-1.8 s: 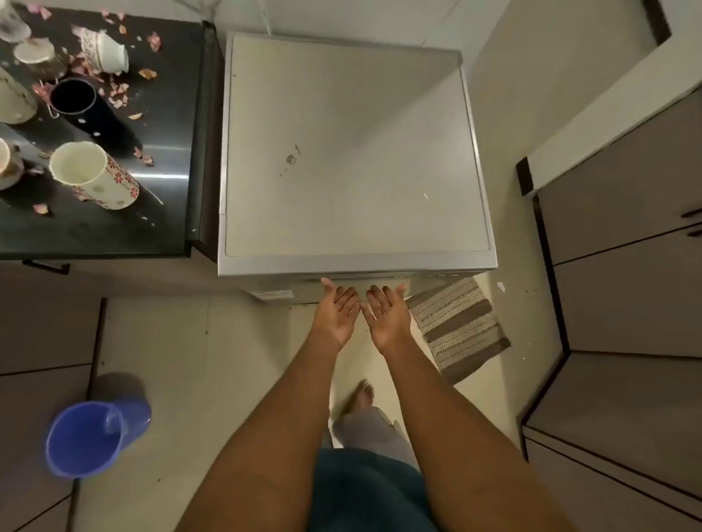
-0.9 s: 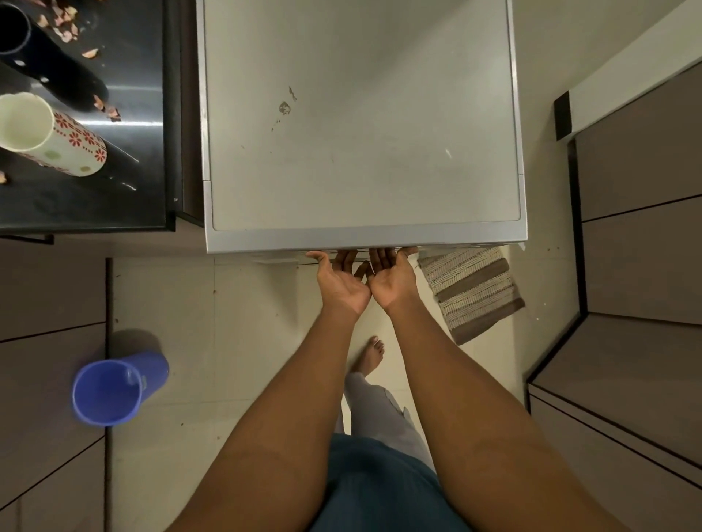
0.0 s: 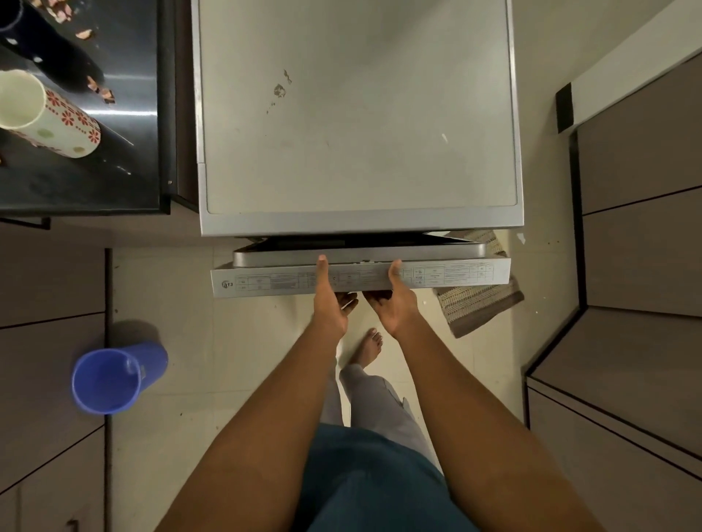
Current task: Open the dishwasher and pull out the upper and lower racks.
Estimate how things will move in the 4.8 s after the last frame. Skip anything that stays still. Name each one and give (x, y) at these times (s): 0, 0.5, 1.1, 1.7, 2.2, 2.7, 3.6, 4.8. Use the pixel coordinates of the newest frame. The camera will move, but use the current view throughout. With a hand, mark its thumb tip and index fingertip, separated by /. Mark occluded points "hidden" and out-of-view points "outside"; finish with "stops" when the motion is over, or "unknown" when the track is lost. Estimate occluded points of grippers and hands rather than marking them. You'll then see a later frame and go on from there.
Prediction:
silver dishwasher door: (361, 259) (359, 285) (359, 326) (355, 335) (355, 338) (350, 329) (353, 333) (350, 324)
left hand: (328, 255)/(345, 275) (330, 300)/(279, 339) (341, 379)/(328, 345) (339, 423)/(324, 388) (343, 441)/(325, 406) (341, 435)/(324, 407) (339, 329)/(331, 317) (347, 402)/(337, 389)
right hand: (391, 262)/(382, 275) (393, 300)/(464, 314) (401, 387)/(407, 344) (389, 416)/(398, 384) (381, 424)/(390, 401) (372, 432)/(385, 407) (358, 325)/(361, 325) (361, 415)/(365, 390)

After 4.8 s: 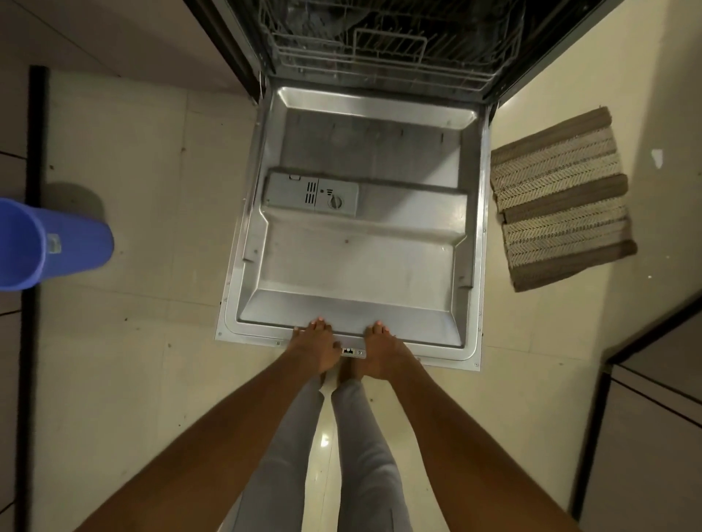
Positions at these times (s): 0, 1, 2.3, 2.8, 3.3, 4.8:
lower wire dishwasher rack: (386, 38) (386, 38) (386, 38) (386, 13) (387, 30) (371, 163)
left hand: (337, 340)/(327, 319) (345, 340)/(329, 314) (372, 92)/(377, 25) (375, 123)/(378, 52) (384, 136)/(375, 85) (342, 307)/(349, 261)
right hand: (356, 364)/(370, 329) (349, 341)/(367, 313) (405, 81)/(416, 15) (390, 112)/(409, 52) (387, 127)/(403, 88) (377, 285)/(375, 275)

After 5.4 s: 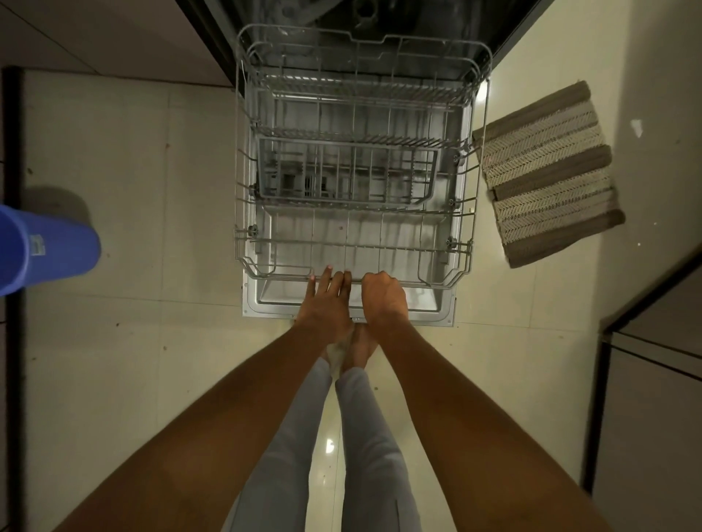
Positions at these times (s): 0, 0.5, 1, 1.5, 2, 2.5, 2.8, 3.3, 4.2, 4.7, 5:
upper wire dishwasher rack: outside outside outside outside outside outside outside outside outside (373, 26) (369, 69)
left hand: (352, 313)/(346, 268) (347, 305)/(343, 264) (345, 205)/(331, 168) (365, 22)/outside outside outside outside (319, 21)/outside (337, 144)/(350, 121) (329, 221)/(346, 184) (321, 287)/(341, 256)
right hand: (373, 292)/(373, 277) (361, 302)/(369, 267) (380, 211)/(385, 159) (411, 48)/outside outside outside outside (432, 19)/(421, 14) (426, 135)/(419, 133) (417, 221)/(405, 211) (413, 281)/(400, 264)

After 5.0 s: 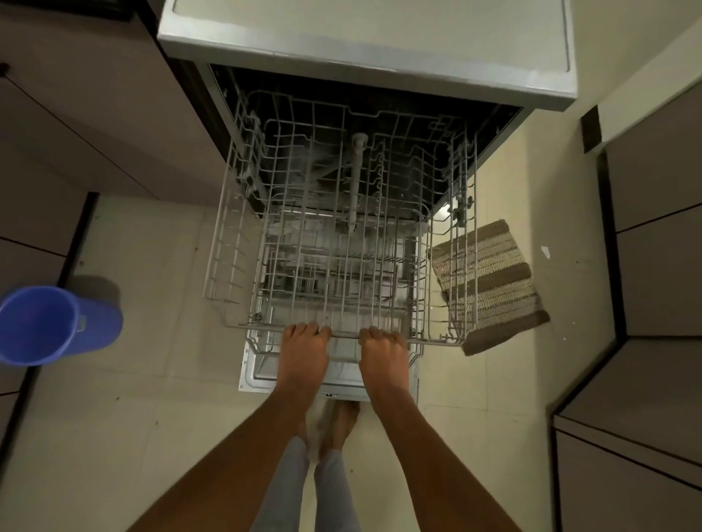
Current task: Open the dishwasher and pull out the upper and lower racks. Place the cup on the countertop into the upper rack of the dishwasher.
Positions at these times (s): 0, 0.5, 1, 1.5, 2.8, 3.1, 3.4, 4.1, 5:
upper wire dishwasher rack: (349, 225) (349, 239) (350, 242) (358, 213) stops
left hand: (312, 357)/(326, 337) (308, 378)/(321, 360) (318, 365)/(321, 346) (248, 396)/(249, 383) outside outside outside outside outside
right hand: (371, 355)/(363, 343) (368, 388)/(360, 373) (368, 373)/(359, 361) (365, 400)/(361, 388) outside outside outside outside outside

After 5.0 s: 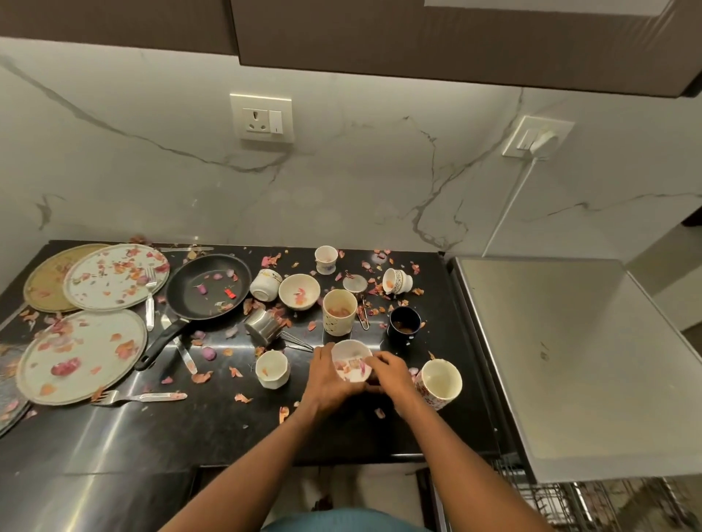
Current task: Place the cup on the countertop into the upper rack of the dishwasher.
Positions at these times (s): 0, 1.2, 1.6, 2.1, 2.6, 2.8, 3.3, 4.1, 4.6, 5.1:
small white floral bowl-shaped cup: (352, 361) (362, 354) (423, 338) (603, 408) outside outside outside outside outside outside
left hand: (372, 385)/(343, 349) (377, 392)/(355, 342) (442, 364)/(418, 324) (626, 461)/(596, 385) outside outside outside outside outside outside
right hand: (366, 360)/(364, 360) (341, 372)/(363, 334) (443, 326)/(426, 323) (632, 407)/(599, 402) outside outside outside outside outside outside

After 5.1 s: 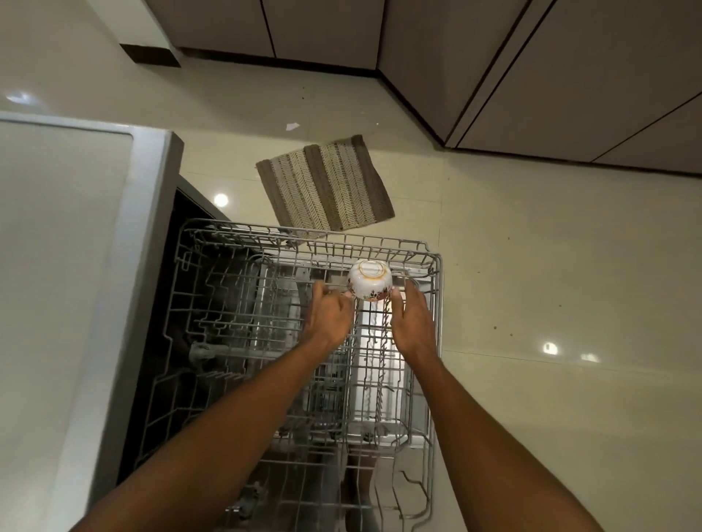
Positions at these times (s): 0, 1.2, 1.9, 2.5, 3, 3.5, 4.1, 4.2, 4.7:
left hand: (348, 293)/(345, 297) outside outside unknown
right hand: (396, 290)/(407, 276) (349, 506)/(352, 525) outside outside outside unknown

